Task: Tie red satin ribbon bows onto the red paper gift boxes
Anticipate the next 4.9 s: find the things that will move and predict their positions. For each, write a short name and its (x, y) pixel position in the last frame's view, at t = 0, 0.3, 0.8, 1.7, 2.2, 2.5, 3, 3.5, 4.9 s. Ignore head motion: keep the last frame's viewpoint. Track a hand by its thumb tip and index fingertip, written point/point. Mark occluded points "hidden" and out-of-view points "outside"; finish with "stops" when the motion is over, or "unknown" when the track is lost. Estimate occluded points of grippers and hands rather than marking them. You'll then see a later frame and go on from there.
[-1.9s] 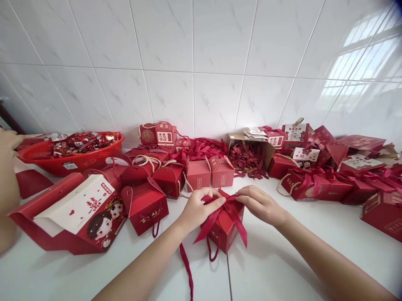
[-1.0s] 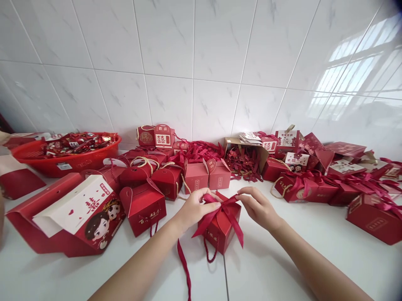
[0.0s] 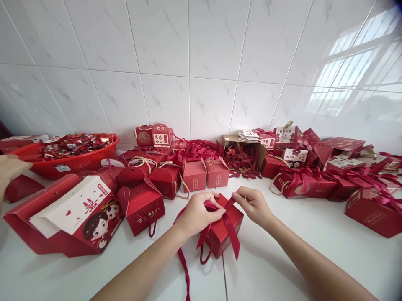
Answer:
red gift box with cord handle: (221, 229) (220, 229) (218, 230) (220, 231) (274, 182) (303, 156) stops
long red satin ribbon: (185, 266) (185, 266) (185, 266) (185, 266) (185, 266) (185, 266) (182, 252) (197, 235) (294, 185)
left hand: (226, 210)/(215, 212) (223, 202)/(219, 206) (217, 195)/(223, 195) (217, 192)/(216, 197) (212, 185)/(212, 187) (210, 237)/(213, 218) (197, 222)/(199, 225) (213, 195)/(214, 216) (214, 165)/(213, 171)
right hand: (233, 193)/(241, 206) (236, 189)/(235, 199) (218, 212)/(220, 213) (226, 209)/(226, 212) unknown

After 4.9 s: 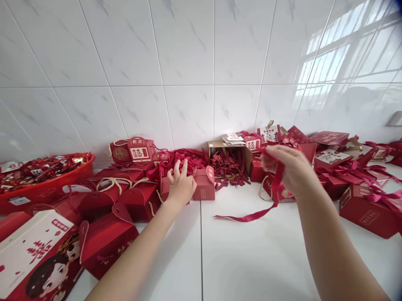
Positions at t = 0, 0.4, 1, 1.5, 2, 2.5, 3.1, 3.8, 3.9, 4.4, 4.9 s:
pinkish-red gift box with printed characters: (203, 184) (211, 221) (213, 221) (211, 222) (207, 222) (216, 224) (218, 228) (219, 230) stops
long red satin ribbon: (271, 203) (243, 223) (239, 228) (239, 231) (230, 220) (232, 224) (233, 227) (233, 232) (233, 232) stops
left hand: (193, 180)/(193, 186) (194, 200)/(197, 200) (209, 207)/(215, 204) (208, 203)/(214, 209) (204, 187)/(205, 182) (201, 217)/(202, 206) (205, 222)/(207, 204) (210, 229)/(208, 206) (208, 216)/(208, 205) (208, 204)/(205, 208) (205, 207)/(200, 211)
right hand: (266, 151)/(264, 155) (222, 200)/(233, 208) (226, 200)/(236, 208) (218, 202)/(223, 214) (210, 189)/(210, 196) unknown

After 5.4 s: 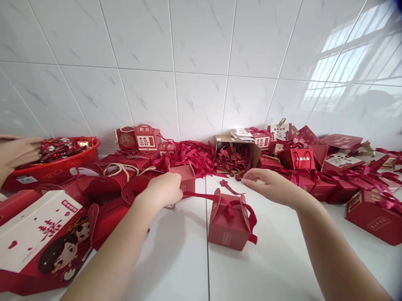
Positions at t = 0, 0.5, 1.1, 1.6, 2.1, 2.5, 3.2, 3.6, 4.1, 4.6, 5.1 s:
pinkish-red gift box with printed characters: (229, 223) (227, 226) (224, 230) (223, 231) (217, 244) (217, 244) (217, 244) (217, 244) (217, 244) (203, 264) (198, 275)
long red satin ribbon: (223, 202) (228, 208) (225, 205) (224, 209) (220, 214) (217, 214) (215, 214) (215, 221) (213, 228) (207, 240) (201, 246)
left hand: (183, 193)/(180, 195) (219, 210)/(212, 206) (191, 214)/(182, 210) (211, 202)/(190, 209) (188, 207)/(179, 213) (195, 228)/(198, 227) (187, 220)/(192, 200) (161, 194)/(172, 192) (178, 166)/(185, 182) (201, 135)/(205, 134) (189, 134)/(202, 138)
right hand: (240, 183)/(241, 186) (239, 217)/(249, 211) (260, 215)/(269, 214) (261, 212)/(280, 222) (254, 230)/(271, 233) (248, 224)/(240, 232) (249, 220)/(240, 213) (264, 202)/(258, 189) (270, 171)/(260, 169) (254, 147)/(246, 155) (249, 142)/(241, 155)

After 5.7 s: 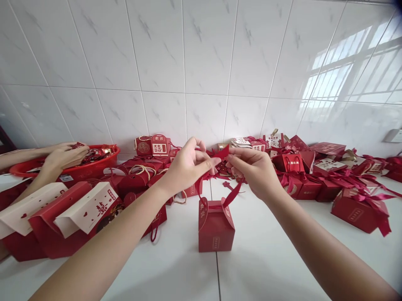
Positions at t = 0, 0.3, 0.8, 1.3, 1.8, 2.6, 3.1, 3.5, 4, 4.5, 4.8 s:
long red satin ribbon: (220, 159) (220, 171) (212, 183) (210, 188) (211, 184) (220, 211) (217, 213) stops
left hand: (220, 158)/(206, 153) (223, 173)/(209, 165) (209, 175)/(211, 169) (214, 176)/(214, 174) (213, 175)/(215, 176) (177, 204)/(185, 203) (210, 216)/(202, 209) (211, 217)/(201, 217) (209, 219)/(194, 216) (216, 215)/(213, 216) (215, 215)/(213, 214)
right hand: (228, 156)/(224, 154) (225, 171)/(216, 170) (226, 193)/(222, 204) (228, 193)/(222, 202) (225, 193)/(220, 198) (258, 205)/(252, 193) (224, 221)/(235, 223) (229, 215)/(243, 227) (234, 214)/(242, 227) (220, 223)/(237, 216) (221, 224)/(236, 217)

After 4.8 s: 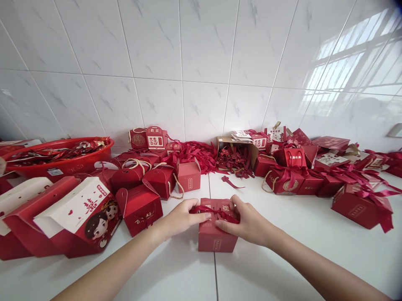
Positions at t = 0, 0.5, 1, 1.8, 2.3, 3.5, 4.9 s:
pinkish-red gift box with printed characters: (217, 227) (217, 227) (220, 233) (219, 230) (218, 230) (209, 239) (213, 245)
long red satin ribbon: (217, 212) (217, 213) (227, 208) (222, 205) (213, 204) (212, 216) (215, 222)
left hand: (214, 214)/(211, 212) (209, 216)/(190, 214) (227, 214)/(218, 195) (204, 201)/(202, 196) (206, 204)/(203, 206) (205, 213)/(205, 216) (210, 218)/(211, 221)
right hand: (219, 223)/(235, 215) (236, 213)/(246, 223) (236, 202)/(234, 210) (221, 203)/(221, 212) (216, 203)/(217, 210) (211, 210)/(209, 210) (232, 221)/(223, 216)

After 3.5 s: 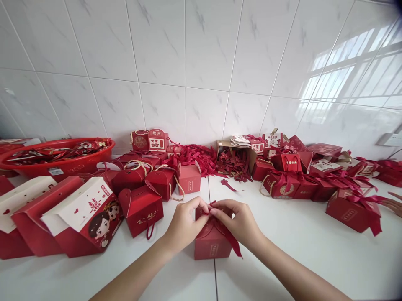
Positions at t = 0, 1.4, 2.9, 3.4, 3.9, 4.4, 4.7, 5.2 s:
long red satin ribbon: (214, 217) (216, 223) (212, 230) (213, 230) (213, 228) (217, 227) stops
left hand: (206, 214)/(207, 216) (212, 218)/(212, 221) (201, 217)/(200, 217) (207, 227)/(206, 229) (218, 218)/(215, 221) (219, 220)/(217, 225) (218, 225)/(216, 225) (221, 223)/(215, 222)
right hand: (212, 210)/(210, 211) (232, 222)/(223, 216) unknown

